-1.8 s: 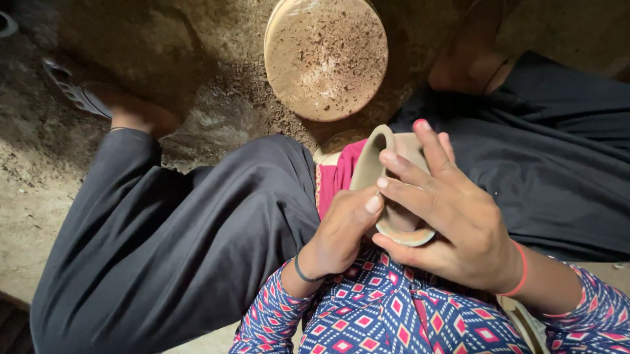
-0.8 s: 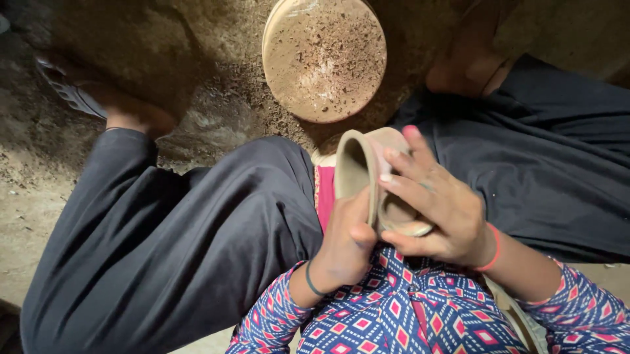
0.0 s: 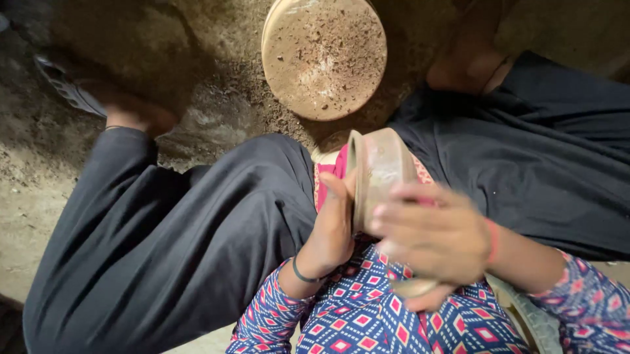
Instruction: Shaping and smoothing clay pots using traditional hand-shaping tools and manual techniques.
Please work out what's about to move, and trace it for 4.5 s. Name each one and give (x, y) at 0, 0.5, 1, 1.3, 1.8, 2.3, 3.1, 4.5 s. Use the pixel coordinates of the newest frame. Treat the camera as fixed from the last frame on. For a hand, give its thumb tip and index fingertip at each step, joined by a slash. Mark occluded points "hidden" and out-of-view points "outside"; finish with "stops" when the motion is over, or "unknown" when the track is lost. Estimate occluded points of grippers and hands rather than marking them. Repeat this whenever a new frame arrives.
smooth clay pot: (382, 177) (391, 182) (387, 182) (389, 178) (382, 193) (385, 194) stops
small metal scraping ring: (417, 280) (418, 120) (380, 227) (385, 211) (395, 201) (402, 203) (427, 186) (417, 193)
left hand: (322, 181)/(389, 159) (389, 221)/(394, 214) (340, 188)/(400, 186) (361, 180)/(408, 176) (346, 181)/(392, 156) (351, 184)/(404, 168) (366, 211)/(418, 174) (372, 215)/(412, 171)
right hand: (400, 290)/(387, 229) (438, 123)/(401, 99) (357, 255)/(363, 199) (367, 229)/(360, 180) (389, 226)/(378, 170) (403, 226)/(384, 172) (433, 212)/(400, 164) (427, 213)/(392, 170)

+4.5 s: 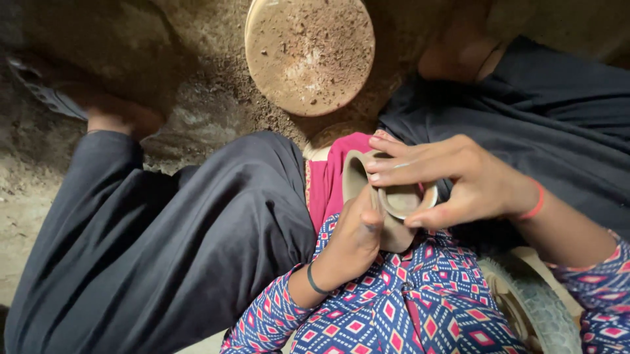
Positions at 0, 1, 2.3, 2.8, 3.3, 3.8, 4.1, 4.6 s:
smooth clay pot: (379, 197) (382, 185) (363, 183) (360, 182) (381, 202) (364, 192) (360, 187) (364, 184)
small metal scraping ring: (408, 195) (398, 128) (397, 208) (384, 195) (400, 138) (410, 212) (390, 209) (405, 200)
left hand: (364, 220)/(401, 172) (349, 199)/(394, 167) (344, 197)/(389, 169) (328, 177)/(386, 159) (355, 212)/(403, 192) (346, 182)/(390, 179) (343, 190)/(387, 170) (344, 161)/(382, 155)
right hand: (419, 213)/(381, 172) (396, 161)/(373, 145) (391, 225)/(377, 180) (376, 217)/(369, 167) (425, 124)/(390, 127) (404, 230)/(396, 171) (378, 228)/(373, 180) (383, 221)/(385, 170)

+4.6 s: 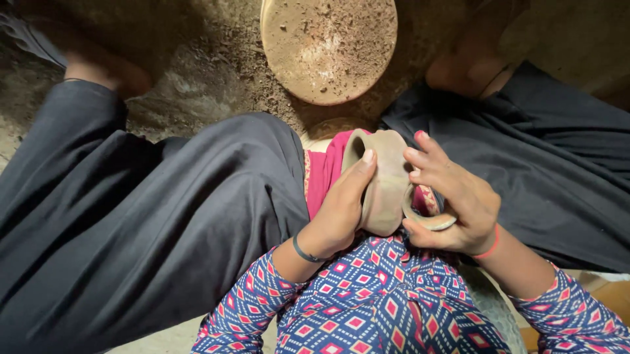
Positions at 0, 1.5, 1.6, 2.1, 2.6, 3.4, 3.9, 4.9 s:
smooth clay pot: (380, 181) (399, 181) (387, 178) (384, 190) (383, 176) (380, 180) (377, 187) (381, 179)
small metal scraping ring: (430, 205) (428, 122) (418, 145) (396, 192) (408, 129) (411, 151) (408, 151) (402, 137)
left hand: (366, 155)/(402, 156) (402, 223)/(405, 221) (386, 189)/(404, 200) (363, 154)/(399, 153) (392, 197)/(398, 181) (374, 187)/(379, 195) (368, 183)/(373, 198) (374, 184)/(381, 189)
right hand: (401, 222)/(416, 171) (421, 125)/(403, 109) (405, 151)/(406, 109) (384, 193)/(389, 150) (397, 141)/(386, 115) (399, 171)/(390, 133) (402, 158)/(395, 127) (398, 151)/(389, 126)

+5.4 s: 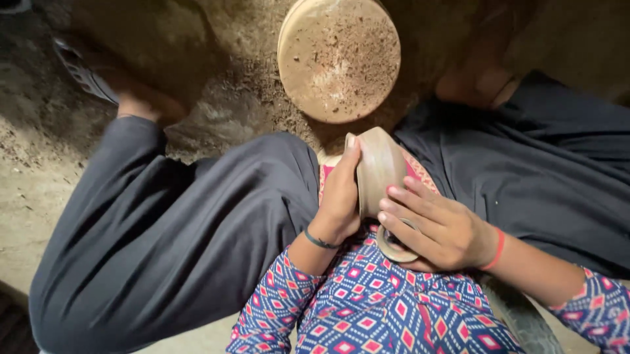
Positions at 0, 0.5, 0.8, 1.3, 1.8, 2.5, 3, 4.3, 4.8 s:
smooth clay pot: (380, 172) (400, 187) (401, 178) (386, 177) (391, 167) (411, 197) (291, 108) (213, 119) (242, 109)
small metal scraping ring: (399, 241) (396, 125) (423, 116) (413, 159) (415, 124) (398, 48) (387, 1) hidden hidden
left hand: (350, 140)/(384, 142) (411, 229)/(407, 219) (406, 225)/(410, 210) (378, 190)/(402, 179) (398, 211)/(398, 202) (406, 227)/(386, 223) (289, 127)/(297, 120) (218, 131)/(199, 109) (241, 123)/(228, 104)
right hand: (392, 260)/(386, 214) (408, 126)/(389, 127) (417, 132)/(401, 99) (396, 172)/(398, 128) (406, 142)/(400, 103) (404, 147)/(388, 152) (374, 24)/outside (281, 124)/(252, 109) (304, 94)/(284, 72)

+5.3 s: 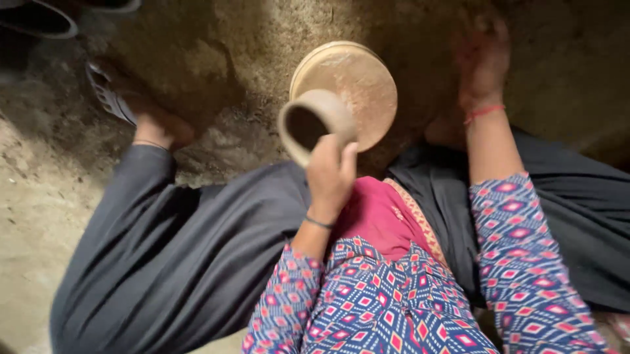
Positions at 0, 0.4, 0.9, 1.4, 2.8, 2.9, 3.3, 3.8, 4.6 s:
smooth clay pot: (315, 126) (350, 103) (362, 109) (360, 116) (349, 105) (347, 98) (336, 96) (346, 99) (337, 95)
small metal scraping ring: hidden (398, 73) (392, 77) hidden hidden hidden (363, 71) (372, 86) (384, 105)
left hand: (350, 142)/(339, 141) (378, 126)/(373, 111) (392, 127)/(388, 121) (393, 145)/(393, 128) (391, 135)/(386, 110) (384, 130)/(374, 101) (374, 102)/(366, 97) (380, 126)/(375, 121) (377, 114)/(364, 90)
right hand: (471, 35)/(470, 15) (426, 65)/(393, 61) (402, 73)/(376, 61) (327, 150)/(324, 145) (311, 156)/(314, 144) (288, 138)/(286, 130) (376, 59)/(355, 49) (310, 135)/(306, 131) (388, 112)/(392, 86)

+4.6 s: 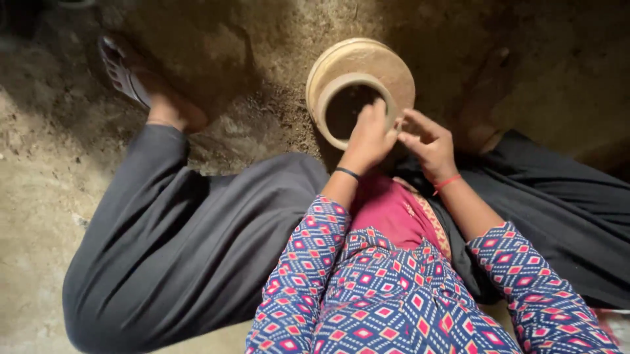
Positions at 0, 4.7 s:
smooth clay pot: (355, 110) outside
small metal scraping ring: (401, 124) outside

